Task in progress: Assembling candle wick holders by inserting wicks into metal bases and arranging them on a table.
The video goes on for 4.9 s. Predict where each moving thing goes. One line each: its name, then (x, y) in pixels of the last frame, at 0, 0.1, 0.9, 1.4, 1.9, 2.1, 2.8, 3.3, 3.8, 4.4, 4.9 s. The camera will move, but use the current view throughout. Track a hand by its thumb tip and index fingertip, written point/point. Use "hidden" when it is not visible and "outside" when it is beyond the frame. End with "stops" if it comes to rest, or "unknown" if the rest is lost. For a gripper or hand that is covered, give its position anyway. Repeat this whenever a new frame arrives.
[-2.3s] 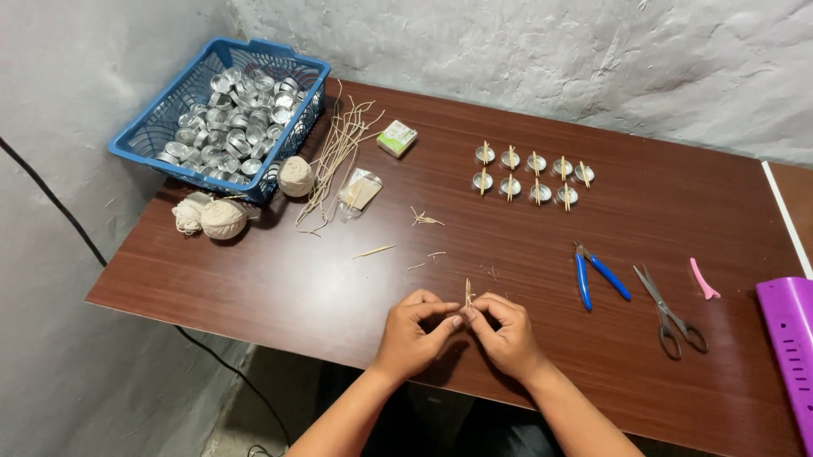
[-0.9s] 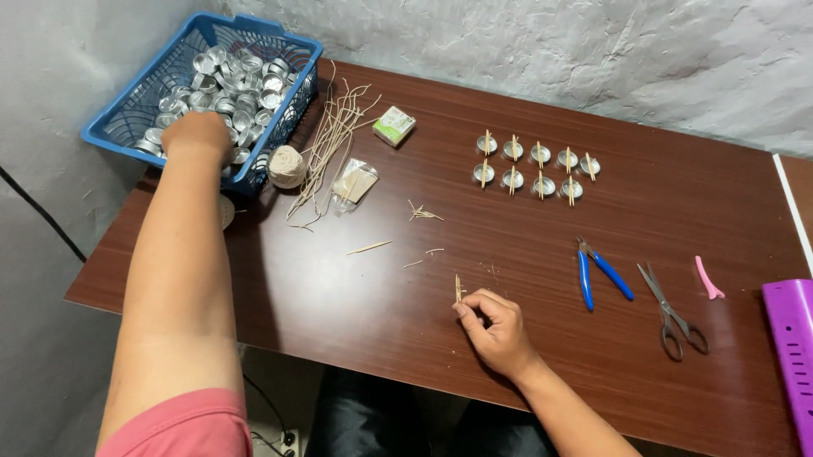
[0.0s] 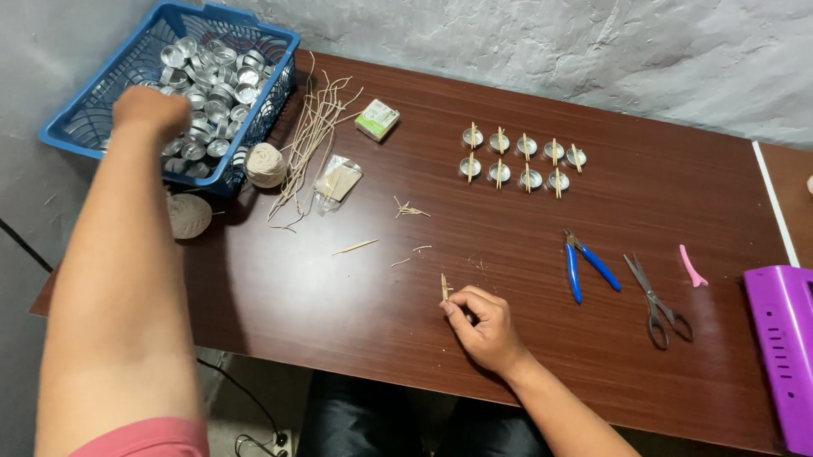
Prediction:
toothpick pair with wick: (445, 289) (443, 288) (442, 290) (447, 288) (437, 306) (430, 306) (414, 305) (415, 306) (417, 305) (583, 207) (586, 187)
metal tealight cup: hidden (156, 76) (155, 87) (306, 157) (416, 304) (416, 306) (414, 305) (414, 305) (416, 304) (582, 210) (586, 191)
left hand: (175, 107)/(162, 119) (142, 73)/(153, 74) (137, 91)/(146, 88) (309, 166)/(297, 135) (422, 323)/(411, 284) (417, 324)/(411, 278) (415, 321)/(405, 272) (397, 320)/(401, 286) (385, 311)/(391, 291) stops
right hand: (444, 304)/(447, 313) (444, 304)/(446, 313) (444, 303)/(445, 311) (449, 303)/(447, 313) (445, 322)/(443, 332) (442, 322)/(441, 332) (427, 318)/(426, 333) (432, 326)/(441, 318) (406, 317)/(424, 292) (572, 217)/(590, 203) (573, 192)/(593, 185)

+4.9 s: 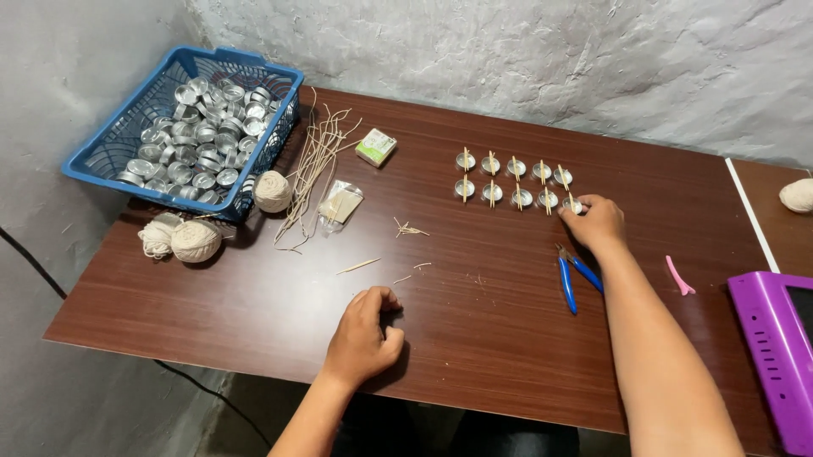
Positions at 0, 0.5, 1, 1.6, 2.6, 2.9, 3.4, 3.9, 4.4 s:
clear bag of toothpicks: (339, 204) (339, 204) (339, 204) (339, 204) (341, 192) (348, 189) (340, 185) (350, 204) (337, 210)
left hand: (387, 331)/(392, 309) (389, 326)/(393, 310) (390, 284)/(389, 283) (349, 265)/(347, 251) (339, 202)/(319, 193) (340, 189)/(335, 184) (344, 192)/(340, 191) (346, 206)/(339, 209) (335, 210)/(329, 218)
right hand: (560, 208)/(578, 202) (548, 229)/(566, 203) (479, 281)/(478, 278) (486, 278)/(484, 277) (481, 282)/(480, 281) stops

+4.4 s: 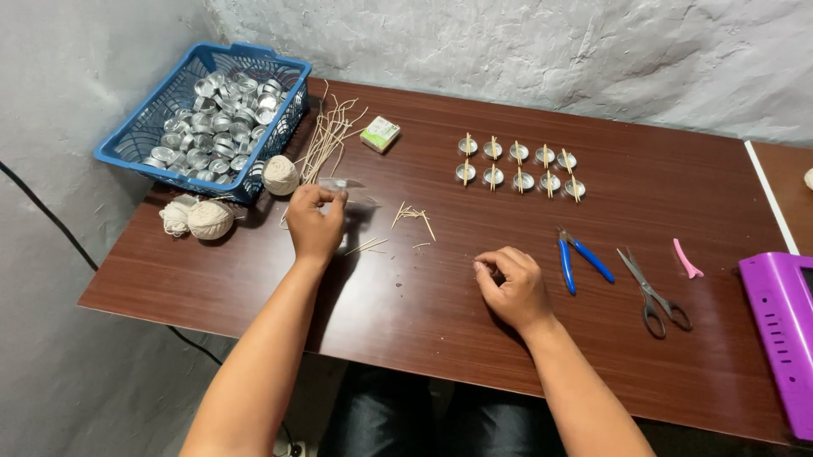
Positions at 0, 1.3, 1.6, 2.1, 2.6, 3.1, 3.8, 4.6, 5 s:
clear bag of toothpicks: (343, 194) hidden (233, 266) stops
left hand: (342, 195)/(336, 202) (262, 255)/(262, 229) (366, 254)/(362, 242) (363, 247)/(358, 247) (403, 247)/(391, 248) (393, 226)/(390, 223) (384, 222)/(387, 219) (390, 219)/(380, 206) (448, 280)/(442, 276)
right hand: (476, 264)/(475, 262) (470, 270)/(469, 267) (472, 270)/(472, 267) (471, 270)/(472, 268) (472, 271)/(471, 267) (472, 271)/(472, 267) (473, 272)/(472, 267) (474, 270)/(473, 267) (463, 273)/(456, 266)

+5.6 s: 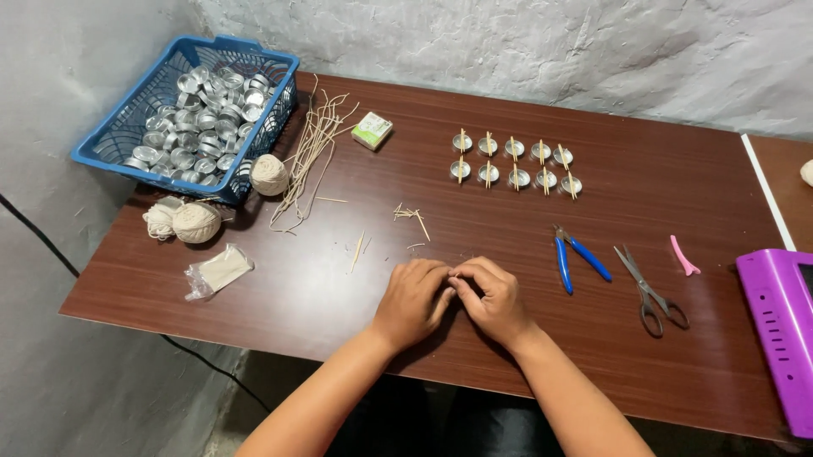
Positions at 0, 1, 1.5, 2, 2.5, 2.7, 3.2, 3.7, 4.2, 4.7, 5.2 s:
pair of toothpicks: hidden (463, 271) (498, 250) (492, 249) (473, 259) (471, 262) (465, 267) stops
short wick piece: (415, 245) (415, 245) (415, 245) (420, 243) (453, 249) (460, 258) (457, 265) hidden hidden hidden hidden
left hand: (450, 290)/(451, 276) (451, 291)/(447, 284) (409, 258)/(407, 250) (410, 245)/(409, 244) (444, 252)/(447, 248) (452, 260)/(460, 256) (450, 261)/(460, 260) (454, 263)/(461, 264) (460, 275)/(462, 270) stops
right hand: (453, 276)/(449, 274) (467, 267)/(463, 263) (497, 247)/(492, 241) (488, 251)/(485, 243) (475, 263)/(471, 262) (472, 267)/(468, 269) (468, 273)/(463, 276) (465, 275)/(461, 274) (468, 272)/(468, 270) (466, 273)/(464, 273) (463, 276)/(462, 277)

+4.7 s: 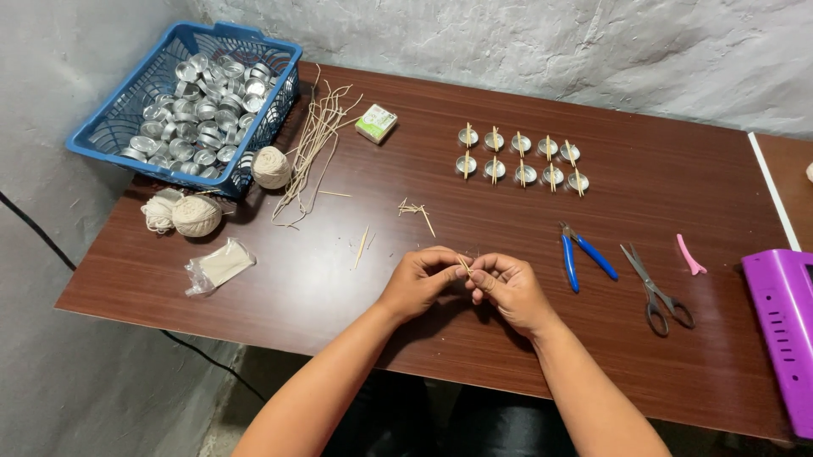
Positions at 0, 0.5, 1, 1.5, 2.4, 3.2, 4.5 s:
pair of toothpicks: (464, 265) (466, 269) (463, 270) (461, 267) (462, 255) (436, 241) (454, 253)
left hand: (468, 270)/(469, 266) (468, 273)/(467, 271) (465, 269)/(464, 269) (461, 267)/(462, 265) (463, 265)/(466, 259) (436, 247)/(443, 247) (452, 262)/(460, 263)
right hand: (471, 271)/(470, 270) (469, 273)/(467, 275) (467, 275)/(465, 273) (468, 275)/(461, 282) (467, 268)/(461, 277) (505, 256)/(502, 245) (499, 254)/(497, 248)

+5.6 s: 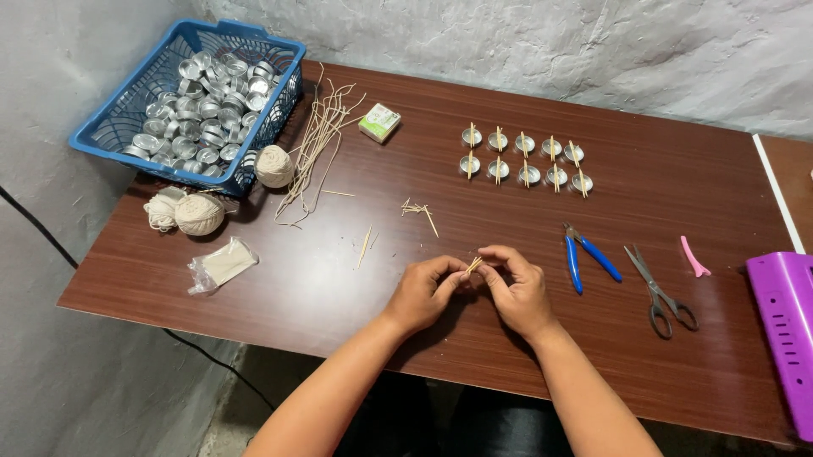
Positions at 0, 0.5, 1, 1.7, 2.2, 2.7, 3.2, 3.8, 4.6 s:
pair of toothpicks: (473, 265) (473, 262) (470, 259) (485, 286) (480, 271) (468, 271) (471, 271) stops
right hand: (480, 268)/(479, 252) (475, 270)/(477, 248) (472, 268)/(470, 266) (484, 281)/(481, 284) (474, 276)/(472, 277) (476, 267)/(473, 267) (480, 282)/(477, 284) (485, 270)/(483, 257) (474, 283)/(472, 277)

